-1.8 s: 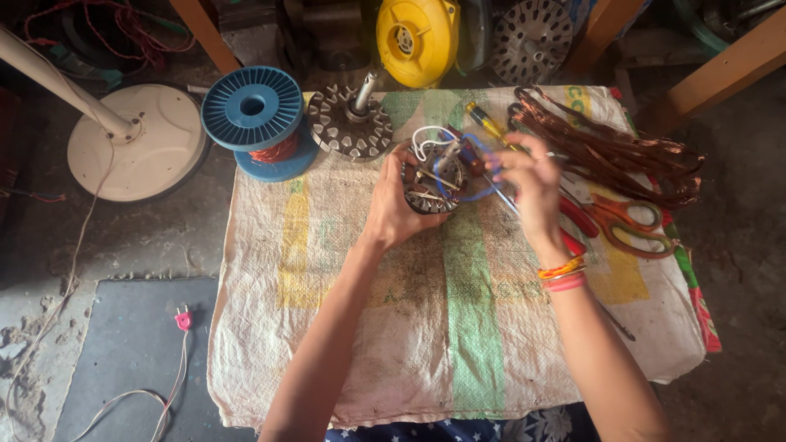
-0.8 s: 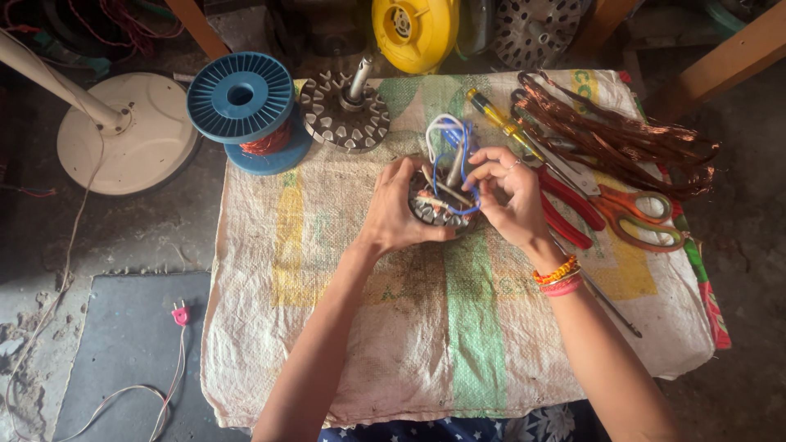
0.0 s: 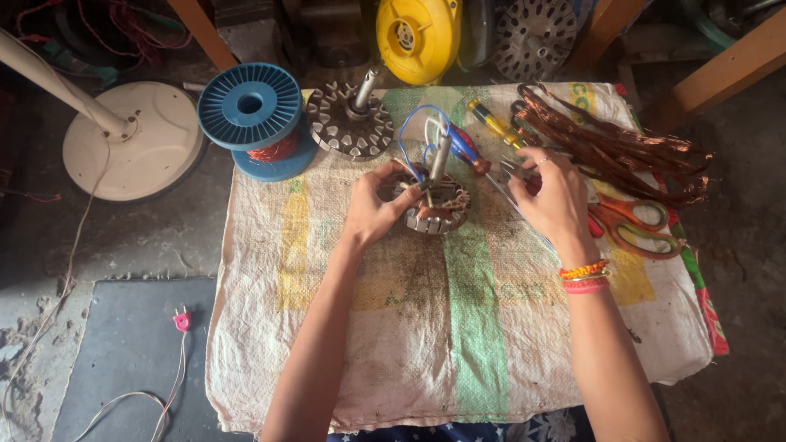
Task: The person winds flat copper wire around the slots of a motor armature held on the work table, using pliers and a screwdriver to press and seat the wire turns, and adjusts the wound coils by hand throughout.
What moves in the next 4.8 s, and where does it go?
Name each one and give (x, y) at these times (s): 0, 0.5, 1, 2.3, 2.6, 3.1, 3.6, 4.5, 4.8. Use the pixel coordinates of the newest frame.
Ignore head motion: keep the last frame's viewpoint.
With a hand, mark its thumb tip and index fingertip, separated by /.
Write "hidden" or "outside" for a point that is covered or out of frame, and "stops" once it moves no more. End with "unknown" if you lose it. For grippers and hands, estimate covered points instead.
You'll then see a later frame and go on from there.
copper-wound motor armature with blue and white leads: (434, 201) (440, 204) (435, 199) (426, 169) (430, 168) (434, 170) (436, 177) (437, 173) (424, 154)
red-handled pliers: (553, 200) (540, 194) (564, 189) (482, 210) (479, 210) (483, 213) (491, 216) (479, 202) (465, 224)
left hand: (422, 190)/(415, 173) (455, 250)/(463, 175) (428, 237)/(445, 166) (434, 181)/(406, 144) (435, 191)/(410, 147) (435, 197)/(416, 148) (436, 194)/(421, 148) (437, 194)/(421, 146) (419, 171)/(394, 139)
right hand: (515, 179)/(520, 153) (536, 205)/(562, 175) (557, 187)/(573, 168) (513, 234)/(472, 217) (512, 229)/(478, 219) (513, 232)/(485, 224) (514, 232)/(513, 218) (498, 199)/(495, 184) (484, 217)/(480, 203)

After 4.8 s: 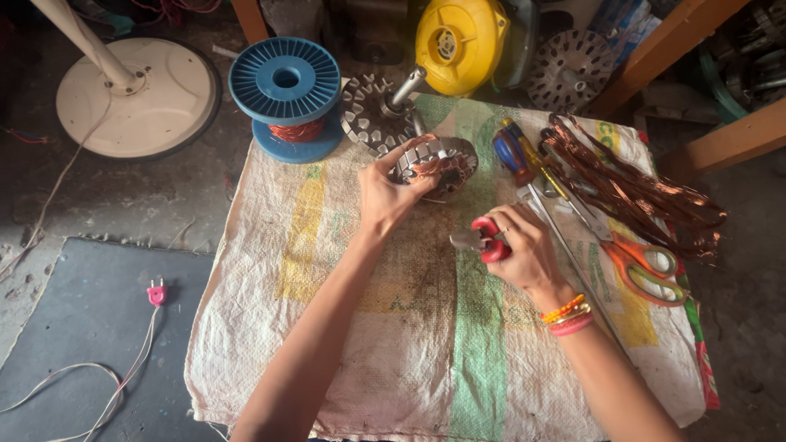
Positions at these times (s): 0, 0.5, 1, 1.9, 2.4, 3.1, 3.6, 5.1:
copper-wound motor armature with blue and white leads: (437, 165) (444, 176) (446, 182) (449, 188) (450, 188) (447, 188) (447, 192) (442, 178)
red-handled pliers: (489, 239) (522, 214) (511, 227) (492, 251) (501, 246) (496, 230) (498, 223) (543, 222)
left hand: (430, 181)/(409, 145) (441, 197)/(428, 153) (446, 206)/(433, 154) (447, 210)/(438, 157) (446, 211)/(436, 156) (438, 211)/(430, 158) (439, 218)/(432, 159) (443, 202)/(420, 148)
right hand: (486, 237)/(485, 223) (508, 216)/(511, 209) (504, 244)/(474, 224) (487, 267)/(462, 262) (494, 258)/(501, 270) (490, 238)/(499, 234) (495, 225)/(498, 212) (536, 205)/(539, 202)

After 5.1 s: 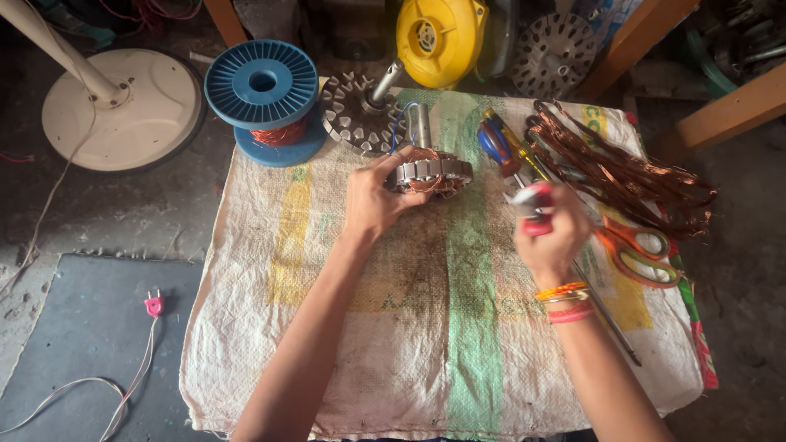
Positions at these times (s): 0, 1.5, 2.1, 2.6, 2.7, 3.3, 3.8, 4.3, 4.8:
copper-wound motor armature with blue and white leads: (432, 172) (452, 161) (443, 165) (453, 174) (454, 174) (454, 176) (460, 181) (460, 184) (454, 182)
red-handled pliers: (536, 210) (489, 217) (484, 234) (495, 233) (498, 234) (506, 237) (517, 241) (522, 243) (506, 240)
left hand: (435, 196)/(409, 143) (446, 191)/(435, 144) (437, 198)/(432, 143) (447, 202)/(451, 152) (447, 203)/(453, 152) (447, 207)/(454, 157) (453, 213)/(463, 167) (454, 214)/(463, 170) (464, 209)/(460, 161)
right hand: (528, 194)/(530, 190) (485, 233)/(459, 221) (480, 245)/(454, 242) (491, 243)/(470, 242) (493, 244)/(472, 243) (498, 247)/(478, 246) (507, 250)/(486, 254) (515, 251)/(513, 262) (493, 250)/(511, 255)

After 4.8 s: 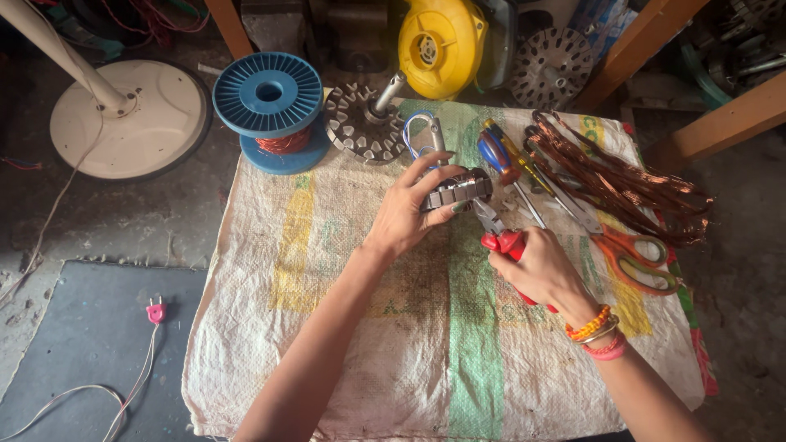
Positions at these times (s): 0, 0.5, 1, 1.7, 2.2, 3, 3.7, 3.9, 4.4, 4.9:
copper-wound motor armature with blue and white leads: (454, 190) (449, 181) (432, 173) (431, 183) (433, 184) (441, 199) (446, 217) (449, 205) (442, 198) (441, 201)
red-handled pliers: (506, 246) (492, 229) (494, 241) (580, 209) (565, 233) stops
yellow-handled screwdriver: (524, 165) (524, 165) (524, 165) (524, 165) (520, 167) (609, 200) (501, 226) (501, 221) (493, 216) (605, 175)
left hand: (465, 217)/(460, 170) (451, 201)/(450, 160) (418, 168)/(425, 144) (424, 181)/(427, 169) (424, 188)/(430, 173) (438, 212)/(445, 172) (442, 215)/(433, 155) (427, 197)/(434, 142) (441, 192)/(415, 134) (442, 234)/(454, 191)
right hand: (494, 258)/(511, 263) (487, 241)/(500, 242) (486, 246)/(499, 243) (554, 211)/(583, 205) (554, 190)/(556, 180) (537, 178)/(532, 171) (483, 197)/(474, 188) (482, 188)/(473, 181) (464, 178)/(455, 163) (555, 168)/(524, 169)

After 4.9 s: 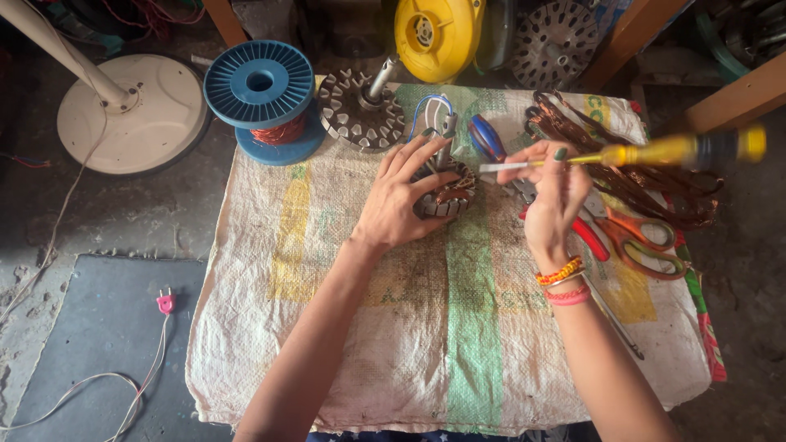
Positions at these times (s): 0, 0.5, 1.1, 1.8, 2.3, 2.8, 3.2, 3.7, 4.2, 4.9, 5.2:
yellow-handled screwdriver: (608, 157) (552, 172) (500, 101) (522, 137) (490, 165) (492, 100) (495, 156) (566, 136) (511, 223) (533, 249) (521, 242)
right hand: (557, 150)/(526, 153) (499, 174)/(486, 177) (476, 129)/(463, 147) (497, 153)/(480, 169) (464, 175)/(457, 185) (471, 130)/(462, 154) (470, 168)/(462, 182) (516, 148)/(496, 163) (536, 219)/(521, 180) (505, 230)/(493, 212) (494, 226)/(485, 211)

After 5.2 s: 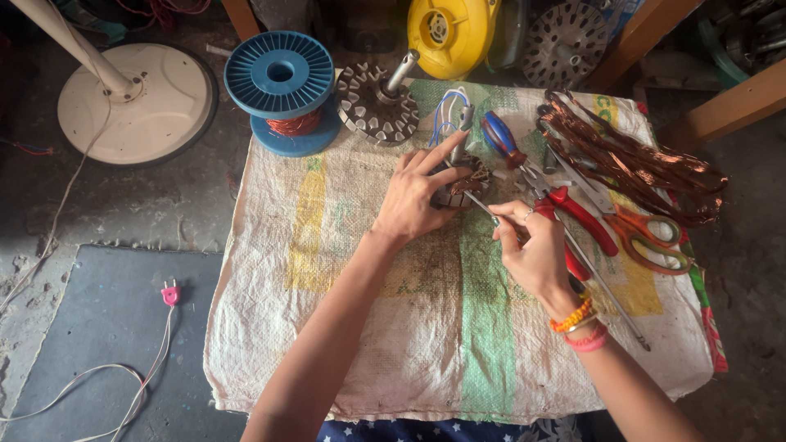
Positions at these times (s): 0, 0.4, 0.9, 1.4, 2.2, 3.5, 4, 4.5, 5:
yellow-handled screwdriver: (528, 238) (527, 234) (528, 230) (530, 228) (538, 220) (539, 258) (528, 253) (533, 241) (543, 211)
right hand: (500, 222)/(491, 207) (498, 214)/(491, 200) (492, 208)/(487, 198) (453, 208)/(485, 196) (446, 209)/(489, 220) (489, 214)/(504, 245) (479, 205)/(496, 237) (469, 203)/(491, 228) (448, 208)/(491, 215)

